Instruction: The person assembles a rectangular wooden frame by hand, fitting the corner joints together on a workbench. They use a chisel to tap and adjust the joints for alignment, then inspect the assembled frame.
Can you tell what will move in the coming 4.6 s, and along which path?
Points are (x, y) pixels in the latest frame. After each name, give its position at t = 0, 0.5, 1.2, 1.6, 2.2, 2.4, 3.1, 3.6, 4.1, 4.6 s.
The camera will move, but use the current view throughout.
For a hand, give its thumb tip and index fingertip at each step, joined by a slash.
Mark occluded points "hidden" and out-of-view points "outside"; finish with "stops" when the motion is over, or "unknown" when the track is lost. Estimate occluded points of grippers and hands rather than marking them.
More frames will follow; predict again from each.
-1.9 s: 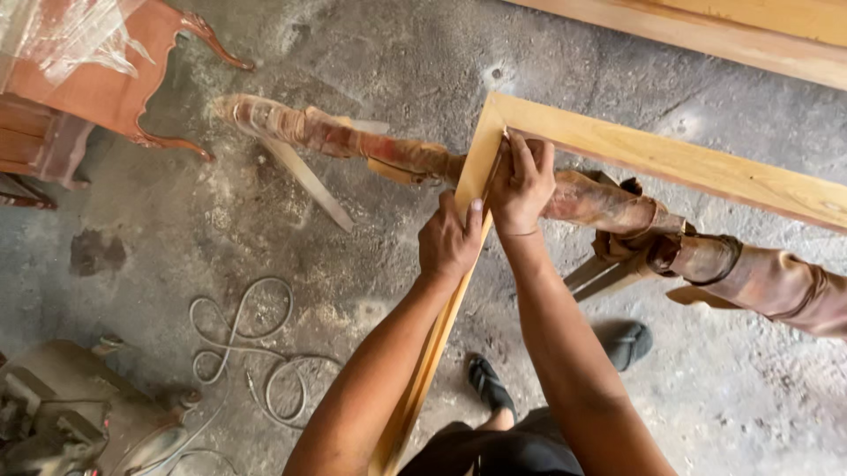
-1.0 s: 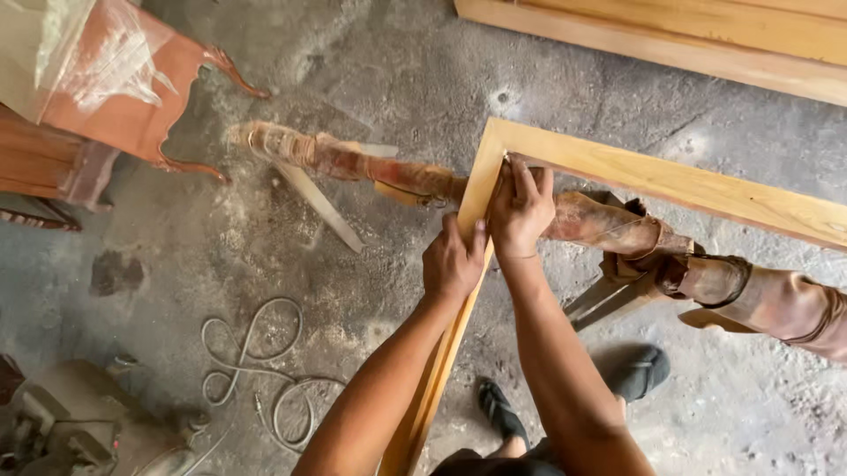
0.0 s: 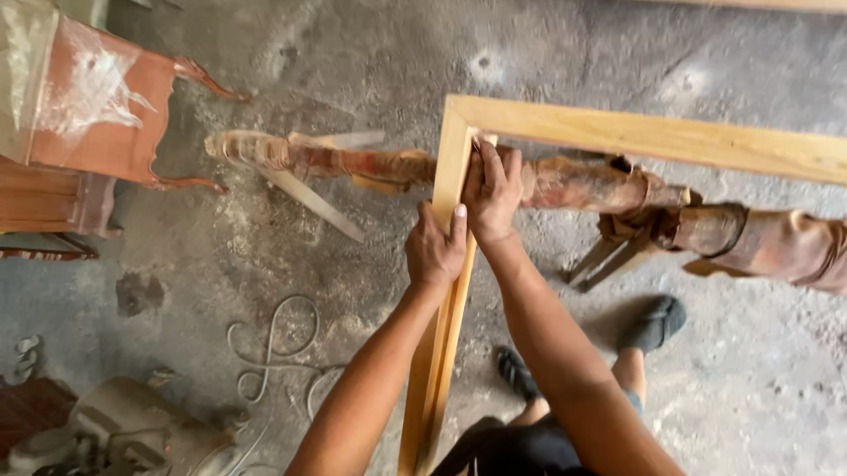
folded reddish-brown sandpaper: (476, 152) (479, 154) (528, 285) (501, 218) (486, 169) (485, 158) (507, 207) (496, 227) (487, 146) (477, 136)
left hand: (462, 209)/(438, 213) (458, 219)/(437, 218) (502, 244)/(505, 248) (450, 160)/(445, 156) (434, 142)/(428, 131) (432, 134)/(424, 120) (428, 158)/(428, 151) (485, 177)/(487, 195) (433, 141)/(433, 133) (442, 144)/(432, 130)
right hand: (476, 148)/(479, 131) (482, 164)/(484, 148) (519, 251)/(522, 246) (507, 168)/(500, 181) (495, 135)/(488, 146) (495, 125)/(493, 132) (475, 166)/(466, 179) (492, 176)/(499, 173) (484, 156)/(488, 146) (472, 140)/(481, 143)

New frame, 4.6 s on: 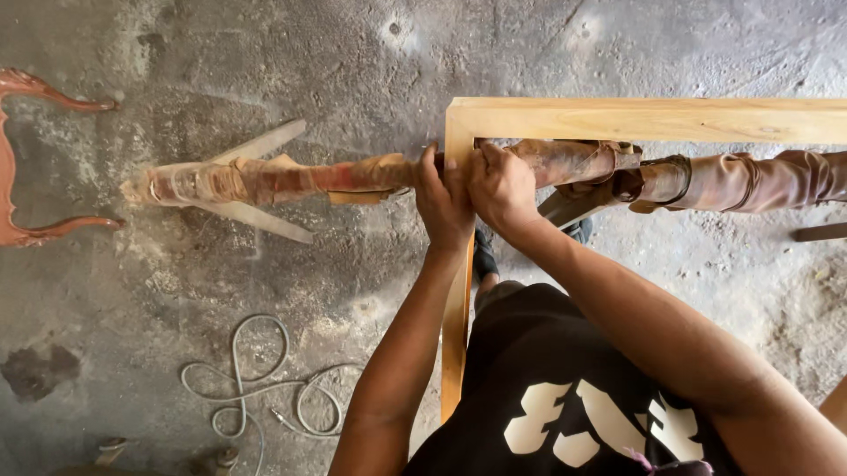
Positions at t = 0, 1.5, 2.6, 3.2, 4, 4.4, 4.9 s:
folded reddish-brown sandpaper: (478, 151) (481, 157) (519, 172) (515, 199) (484, 156) stops
left hand: (453, 169)/(436, 153) (453, 174)/(434, 156) (480, 169)/(438, 145) (465, 175)/(445, 176) (468, 176)/(445, 169) (467, 173)/(446, 174) (469, 179)/(446, 182)
right hand: (478, 158)/(479, 155) (485, 160)/(481, 160) (522, 194)/(520, 186) (521, 208)/(518, 190) (483, 174)/(488, 150) (483, 175)/(489, 149) (482, 176)/(484, 156)

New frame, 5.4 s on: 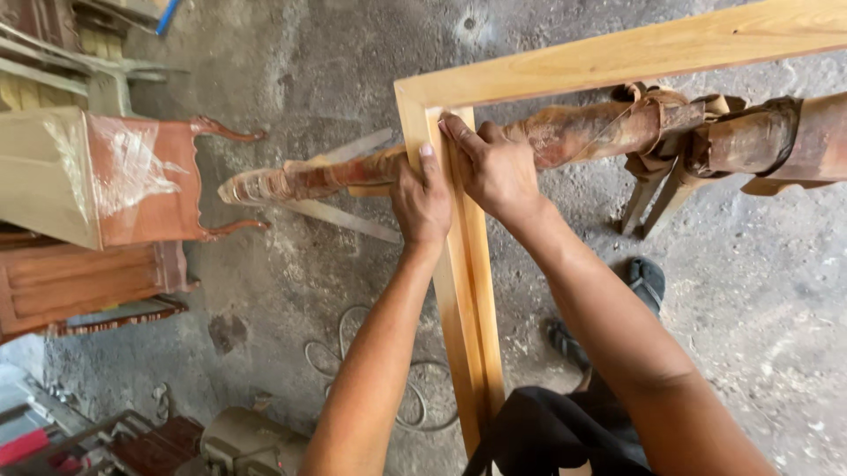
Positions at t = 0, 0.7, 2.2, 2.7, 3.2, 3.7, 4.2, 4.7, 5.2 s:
folded reddish-brown sandpaper: (446, 127) (488, 126) (442, 120) (436, 123) (445, 136) (442, 121) (442, 131) (437, 124) (458, 165)
right hand: (455, 145)/(447, 118) (492, 136)/(486, 117) (444, 141)/(444, 114) (445, 134)/(442, 111) (448, 135)/(442, 113) (447, 138)/(442, 115) (447, 139)/(444, 115) (445, 132)/(441, 108) (452, 158)/(445, 138)

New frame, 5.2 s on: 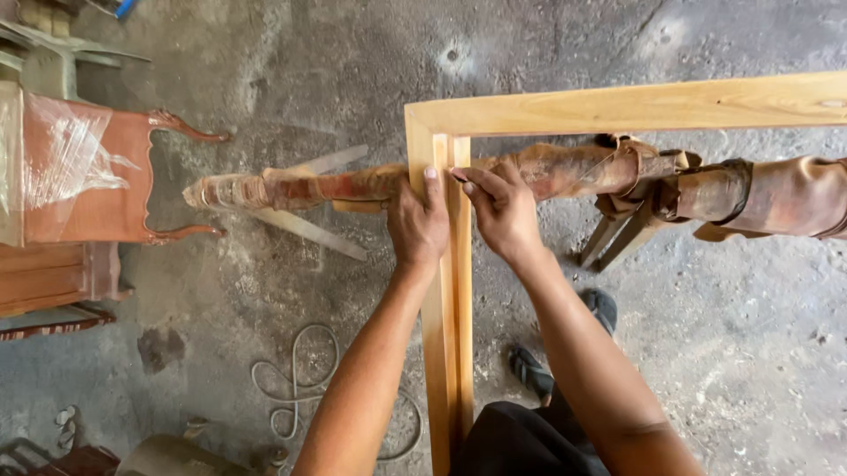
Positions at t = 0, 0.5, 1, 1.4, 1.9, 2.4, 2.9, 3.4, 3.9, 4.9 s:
folded reddish-brown sandpaper: (459, 177) (447, 132) (459, 137) (449, 152) (449, 130) (449, 128) (449, 134) (450, 129) (486, 167) (745, 334)
left hand: (433, 161)/(417, 166) (430, 152)/(417, 156) (440, 149)/(424, 158) (430, 156)/(422, 159) (431, 155)/(417, 162) (434, 152)/(421, 168) (431, 154)/(422, 169) (433, 153)/(421, 166) (434, 157)/(422, 168) (446, 127)/(406, 130)
right hand: (455, 170)/(449, 150) (457, 153)/(457, 135) (462, 152)/(463, 124) (448, 155)/(450, 132) (451, 151)/(454, 126) (453, 140)/(451, 120) (453, 145)/(452, 126) (446, 140)/(451, 117) (486, 173)/(491, 152) (731, 327)/(720, 314)

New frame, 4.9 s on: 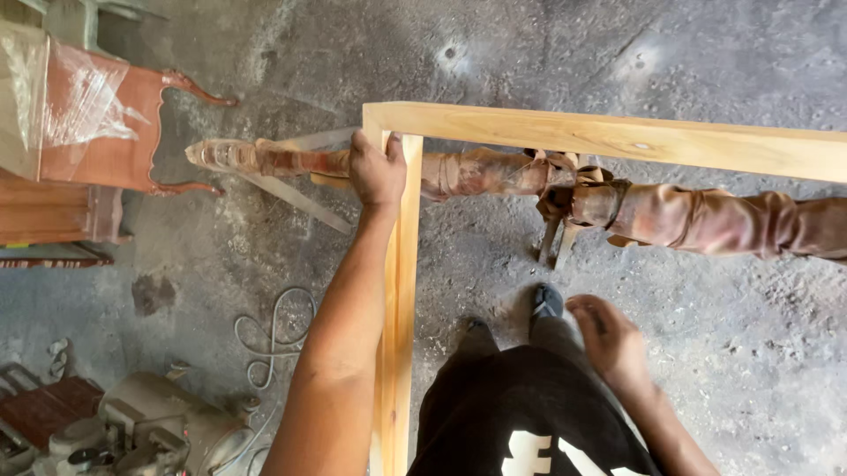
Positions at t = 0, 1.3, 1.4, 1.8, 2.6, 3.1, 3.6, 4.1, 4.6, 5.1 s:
folded reddish-brown sandpaper: (586, 315) (532, 336) (536, 337) (548, 345) (595, 269) (605, 224) (559, 255) (461, 242) (408, 181) (420, 168)
left hand: (397, 134)/(367, 133) (402, 177)/(393, 136) (400, 168)/(393, 133) (405, 192)/(390, 170) (424, 178)/(392, 142) (440, 252)/(426, 233) (403, 191)/(361, 177) (390, 181)/(375, 177) (383, 180)/(374, 181) (383, 180)/(376, 181)
right hand: (578, 309)/(574, 300) (520, 331)/(529, 317) (522, 333)/(532, 318) (535, 339)/(545, 326) (582, 269)/(587, 250) (592, 230)/(585, 211) (558, 260)/(552, 244) (460, 245)/(459, 228) (410, 189)/(416, 153) (420, 176)/(419, 160)

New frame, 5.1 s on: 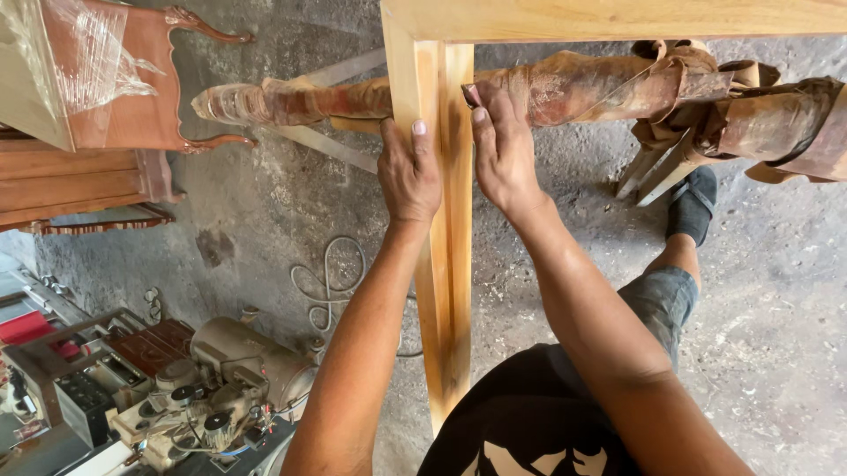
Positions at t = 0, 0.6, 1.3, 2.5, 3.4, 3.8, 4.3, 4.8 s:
folded reddish-brown sandpaper: (474, 98) (434, 63) (514, 216) outside outside outside outside outside
left hand: (420, 122)/(411, 123) (420, 126)/(410, 133) (423, 119)/(393, 112) outside outside outside outside outside
right hand: (475, 111)/(473, 84) (438, 76)/(442, 45) (516, 217)/(510, 201) outside outside outside outside outside

